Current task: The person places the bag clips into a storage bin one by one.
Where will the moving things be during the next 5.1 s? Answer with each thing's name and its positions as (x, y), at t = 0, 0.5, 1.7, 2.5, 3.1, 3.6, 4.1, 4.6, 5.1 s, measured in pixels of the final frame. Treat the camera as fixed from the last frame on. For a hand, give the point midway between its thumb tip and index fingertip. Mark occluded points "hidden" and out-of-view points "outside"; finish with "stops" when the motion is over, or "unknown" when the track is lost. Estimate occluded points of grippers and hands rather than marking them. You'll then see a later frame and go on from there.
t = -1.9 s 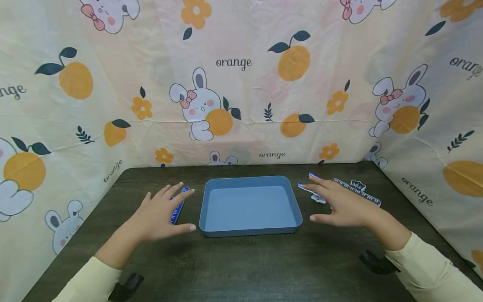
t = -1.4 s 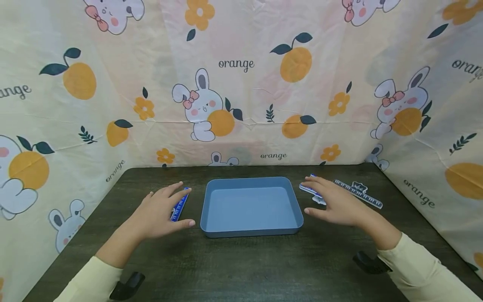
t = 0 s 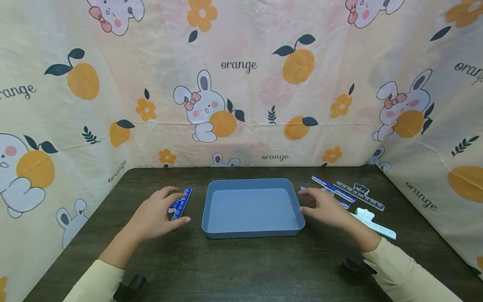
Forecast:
blue piano-key bag clip: (180, 206) (180, 206) (180, 206) (180, 207) (179, 208) (180, 209) (180, 208) (180, 203) (184, 197)
left hand: (185, 207) (181, 209) (178, 210) (180, 207) (182, 206) (182, 207) (181, 208) (182, 203) (186, 197)

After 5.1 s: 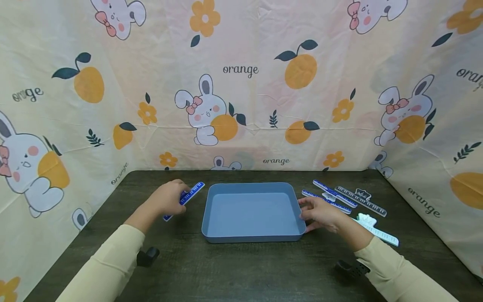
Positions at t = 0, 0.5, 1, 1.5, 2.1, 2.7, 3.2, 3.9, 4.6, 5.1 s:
blue piano-key bag clip: (185, 200) (192, 197) (200, 195) (206, 192) (214, 192) (220, 192) (230, 194) (241, 199) (246, 207) (248, 210)
left hand: (187, 200) (194, 198) (201, 196) (208, 194) (217, 193) (223, 192) (232, 195) (243, 200) (248, 207) (250, 211)

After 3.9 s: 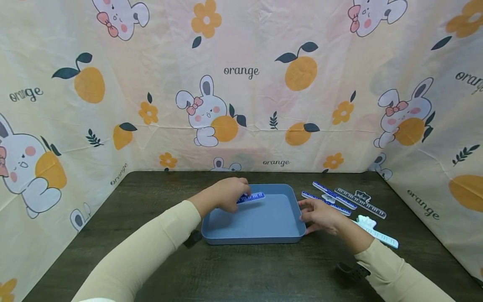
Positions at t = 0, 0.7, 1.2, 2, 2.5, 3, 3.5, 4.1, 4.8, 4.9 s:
blue piano-key bag clip: (241, 200) (246, 208) (249, 211) stops
left hand: (243, 202) (248, 208) (250, 212) (251, 210) (253, 206) (251, 205) (247, 202) (241, 204) (231, 205) (230, 205)
right hand: (298, 213) (298, 213) (298, 213) (298, 214) (298, 213) (298, 212) (301, 212) (307, 210) (314, 212) (315, 211)

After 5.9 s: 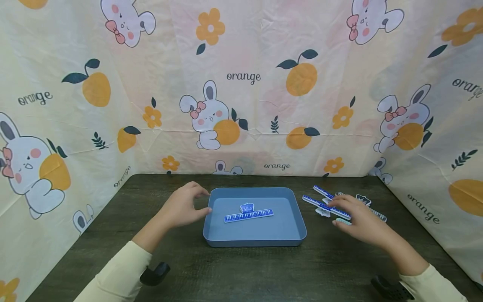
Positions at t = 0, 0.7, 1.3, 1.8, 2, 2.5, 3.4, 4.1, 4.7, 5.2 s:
pale mint bag clip: (341, 221) (341, 221) (341, 221) (341, 221) (341, 221) (358, 228) (355, 225) (346, 221) (338, 215) (330, 208)
right hand: (331, 215) (344, 217) (352, 222) (356, 227) (357, 228) (360, 231) (360, 231) (352, 228) (345, 223) (338, 217)

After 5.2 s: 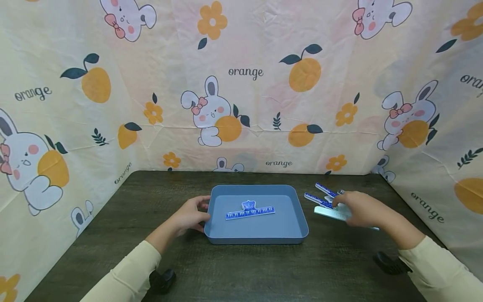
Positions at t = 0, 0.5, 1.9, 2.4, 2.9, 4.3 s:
pale mint bag clip: (343, 215) (331, 210) (293, 215) (285, 219) (277, 223) (271, 229)
right hand: (341, 216) (328, 211) (294, 215) (285, 220) (277, 222) (268, 223)

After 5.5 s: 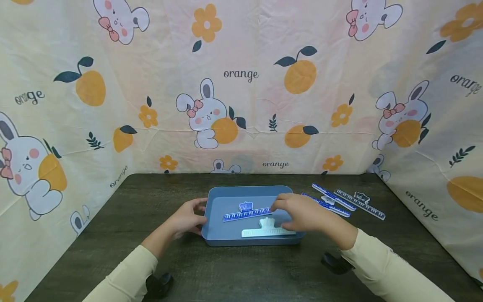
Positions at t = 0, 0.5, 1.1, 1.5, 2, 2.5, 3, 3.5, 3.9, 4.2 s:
blue piano-key bag clip: (326, 206) (326, 206) (326, 206) (326, 206) (326, 206) (326, 206) (316, 206) (318, 208) stops
right hand: (276, 222) (284, 218) (298, 212) (307, 210) (313, 209) (314, 208) (318, 209) stops

